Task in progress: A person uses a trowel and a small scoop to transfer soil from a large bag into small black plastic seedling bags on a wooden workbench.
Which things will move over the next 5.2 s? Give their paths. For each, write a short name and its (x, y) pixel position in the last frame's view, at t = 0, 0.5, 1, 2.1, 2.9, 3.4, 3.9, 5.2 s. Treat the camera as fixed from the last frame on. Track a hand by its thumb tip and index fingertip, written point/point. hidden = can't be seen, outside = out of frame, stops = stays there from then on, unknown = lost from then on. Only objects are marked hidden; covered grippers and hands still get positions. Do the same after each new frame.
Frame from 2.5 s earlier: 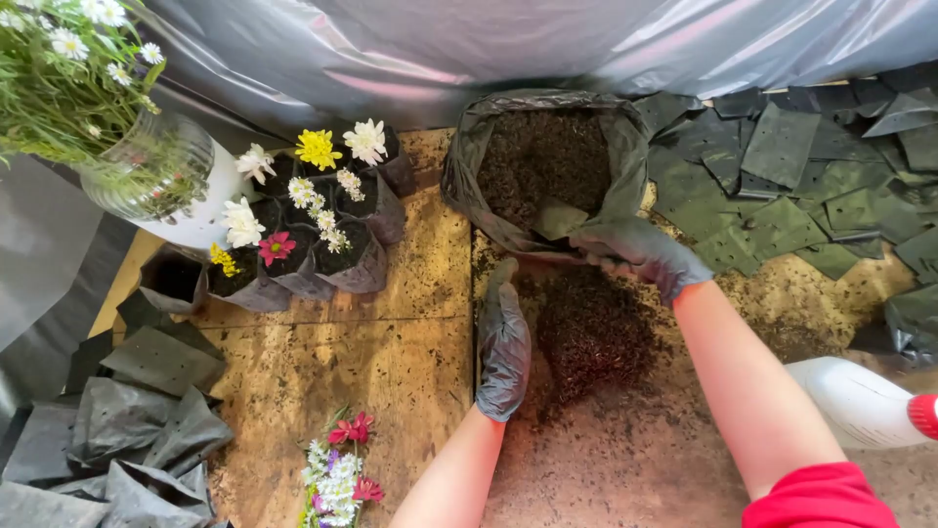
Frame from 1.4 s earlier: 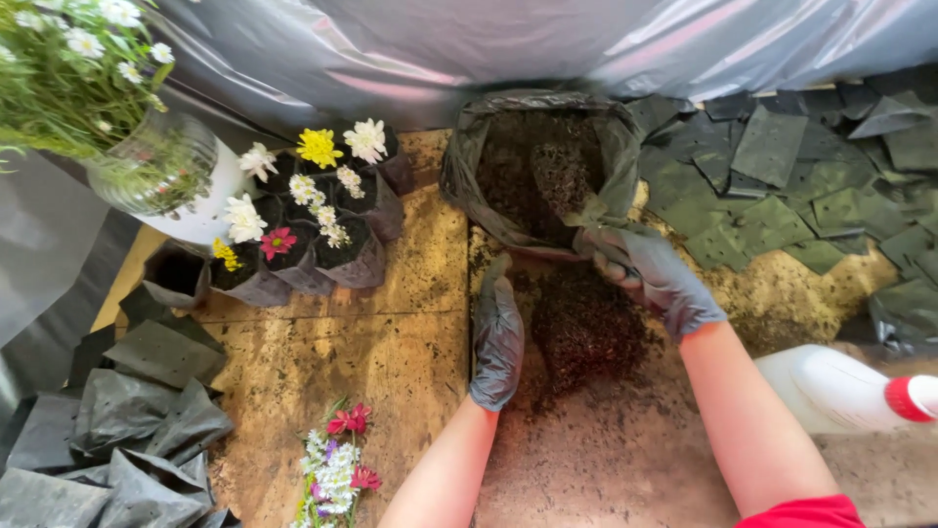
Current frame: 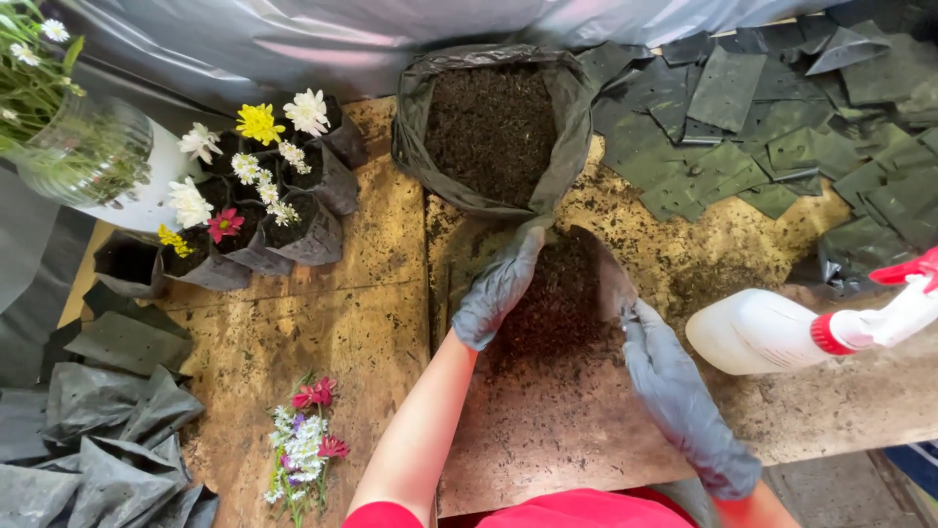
metal garden trowel: (617, 293) (572, 307) (548, 316) (526, 168) (598, 292) (614, 296) (602, 308) (651, 318)
left hand: (527, 229)/(548, 214) (463, 265)/(469, 238) (448, 263)/(460, 234) (456, 246)/(465, 224) (483, 258)/(486, 227) (458, 206)/(497, 210) (482, 190)/(474, 194) (523, 225)/(568, 216)
right hand: (642, 338)/(631, 303) (616, 354)/(593, 313) (595, 370)/(572, 326) (533, 177)/(527, 173) (618, 322)/(609, 299) (638, 354)/(634, 304) (633, 367)/(629, 315) (664, 371)/(664, 341)

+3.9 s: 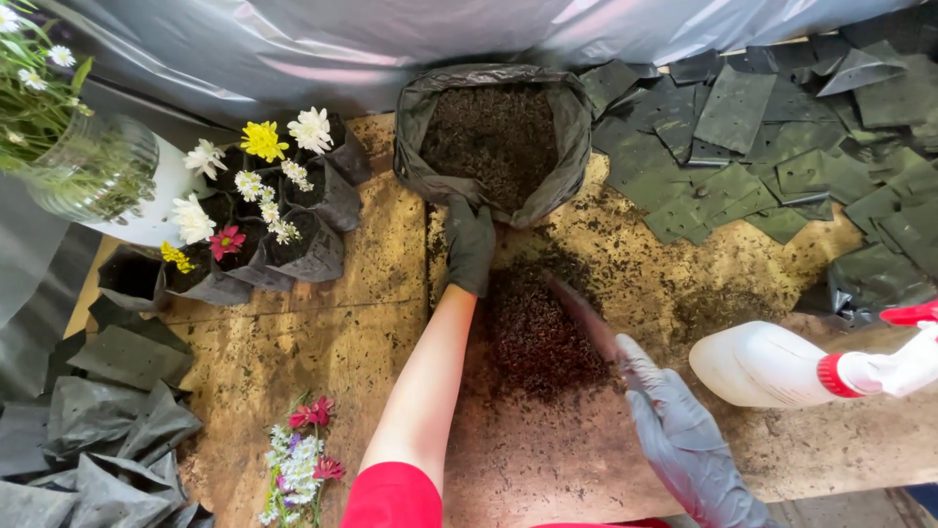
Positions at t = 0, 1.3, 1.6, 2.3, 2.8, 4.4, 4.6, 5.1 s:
metal garden trowel: (598, 333) (648, 343) (617, 318) (542, 340) (567, 410) (559, 430) (556, 380) (654, 406)
left hand: (482, 206)/(474, 209) (523, 242)/(568, 234) (518, 242)/(536, 217) (405, 300)/(420, 273) (409, 299)/(418, 271) (441, 347)/(462, 310) (438, 365)/(464, 326) (463, 323)/(464, 293)
right hand: (628, 395)/(625, 341) (660, 399)/(662, 366) (636, 374)/(633, 342) (590, 387)/(567, 350) (620, 417)/(603, 440) (596, 465)/(584, 467) (587, 413)/(575, 418) (680, 459)/(669, 463)

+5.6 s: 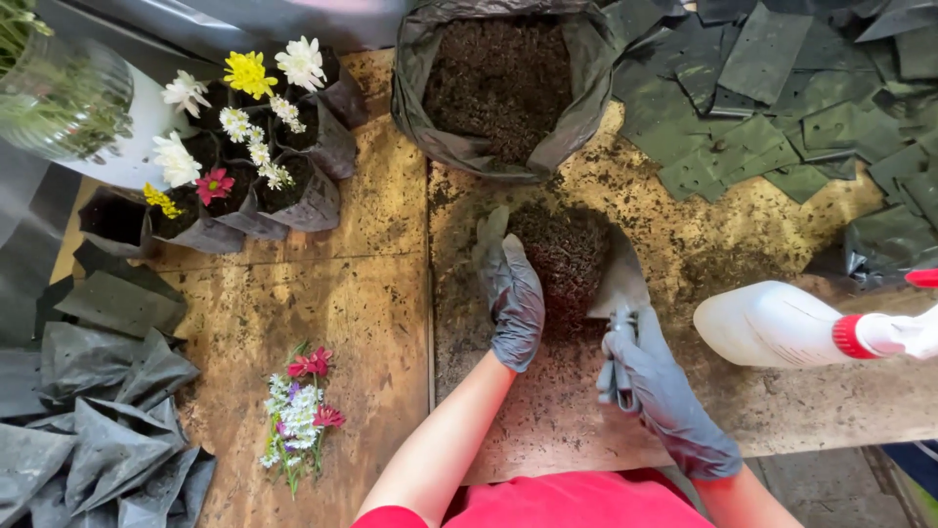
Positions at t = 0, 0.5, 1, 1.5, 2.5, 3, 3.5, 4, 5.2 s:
metal garden trowel: (621, 293) (645, 254) (602, 279) (581, 324) (619, 294) (596, 256) (609, 277) (609, 277) (632, 249)
white spray bottle with red trigger: (786, 326) (786, 326) (786, 326) (786, 326) (786, 326) (786, 326) (786, 326) (809, 279) (810, 274)
left hand: (513, 244)/(503, 215) (515, 193)/(529, 172) (541, 175)/(542, 166) (526, 186)/(563, 193) (497, 225)/(517, 197) (463, 247)/(501, 221) (497, 224)/(509, 195) (482, 227)/(501, 212) (545, 185)/(563, 164)
right hand: (608, 336)/(612, 323) (645, 288)/(643, 272) (638, 321)/(631, 273) (646, 331)/(603, 313) (609, 330)/(604, 326) (601, 309)/(604, 259) (722, 336)/(862, 342) (737, 292)/(867, 286) (652, 285)/(658, 251)

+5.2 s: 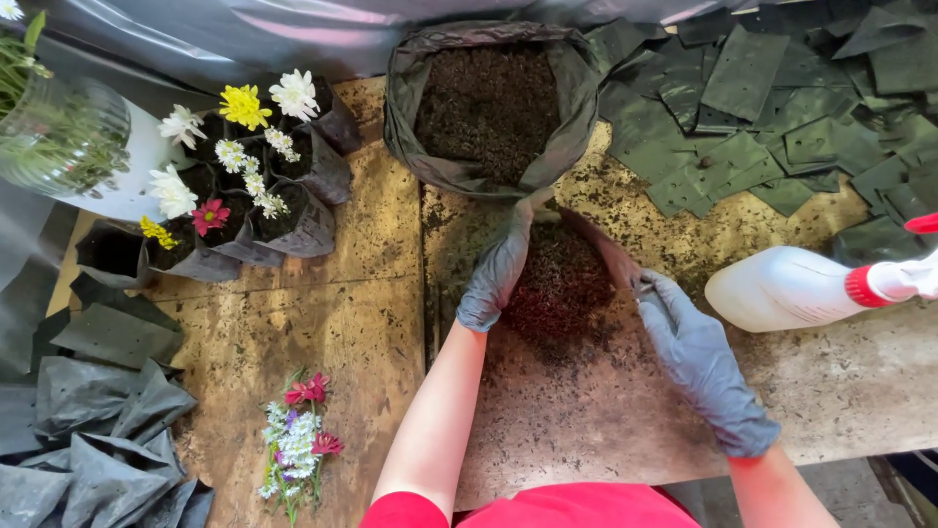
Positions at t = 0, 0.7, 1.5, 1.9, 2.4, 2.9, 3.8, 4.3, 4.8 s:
metal garden trowel: (621, 268) (558, 303) (556, 174) (513, 150) (508, 135) (593, 266) (653, 291) (589, 281) (597, 389)
left hand: (533, 210)/(550, 188) (443, 235)/(467, 208) (446, 248)/(459, 204) (468, 244)/(492, 205) (513, 236)/(494, 190) (443, 232)/(472, 197) (476, 200)/(482, 187) (473, 203)/(474, 177) (425, 248)/(434, 238)
right hand: (643, 304)/(647, 269) (591, 352)/(585, 309) (563, 186)/(576, 216) (530, 157)/(527, 158) (547, 149)/(520, 154) (627, 284)/(613, 270) (684, 342)/(685, 302) (622, 339)/(611, 288) (662, 436)/(637, 398)

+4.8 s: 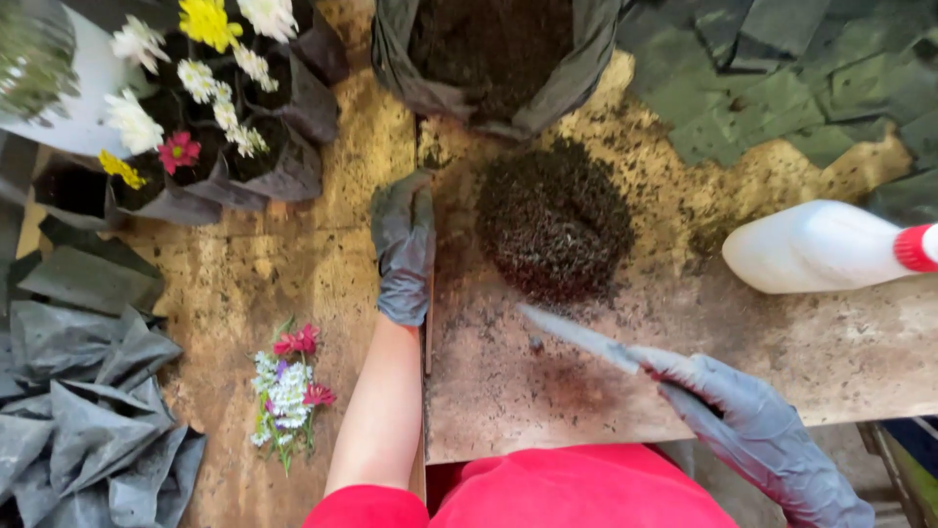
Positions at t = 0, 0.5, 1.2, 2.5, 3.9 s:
metal garden trowel: (601, 346) (590, 273) (591, 260) (538, 284) (646, 248)
left hand: (422, 191)/(432, 180) (419, 194)/(428, 177) (421, 191)/(431, 176) (412, 192)/(420, 177) (516, 173)/(531, 157)
right hand: (666, 396)/(644, 357) (644, 331)/(632, 295) (638, 315)/(637, 270) (591, 333)/(570, 296) (650, 292)/(646, 271)

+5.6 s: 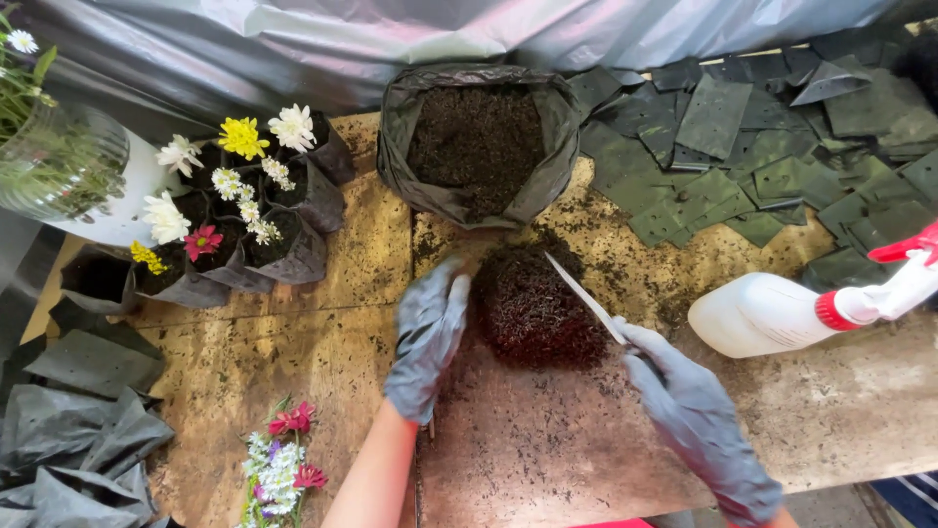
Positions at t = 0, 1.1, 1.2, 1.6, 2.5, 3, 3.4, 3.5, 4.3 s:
metal garden trowel: (598, 312) (618, 333) (610, 331) (565, 309) (610, 280) (616, 246) (609, 268) (611, 267) (555, 295)
left hand: (466, 273)/(470, 263) (503, 247)/(519, 239) (495, 247)/(516, 237) (476, 260)/(496, 242) (458, 257)/(477, 235) (476, 214)/(520, 207) (530, 213)/(564, 224) (556, 223)/(573, 240) (409, 261)/(416, 246)
right hand: (628, 365)/(613, 330) (626, 378)/(618, 354) (619, 375)/(612, 336) (594, 354)/(584, 313) (626, 313)/(617, 290) (625, 266)/(631, 264) (641, 289)/(625, 325) (628, 303)/(608, 334) (568, 320)/(571, 304)

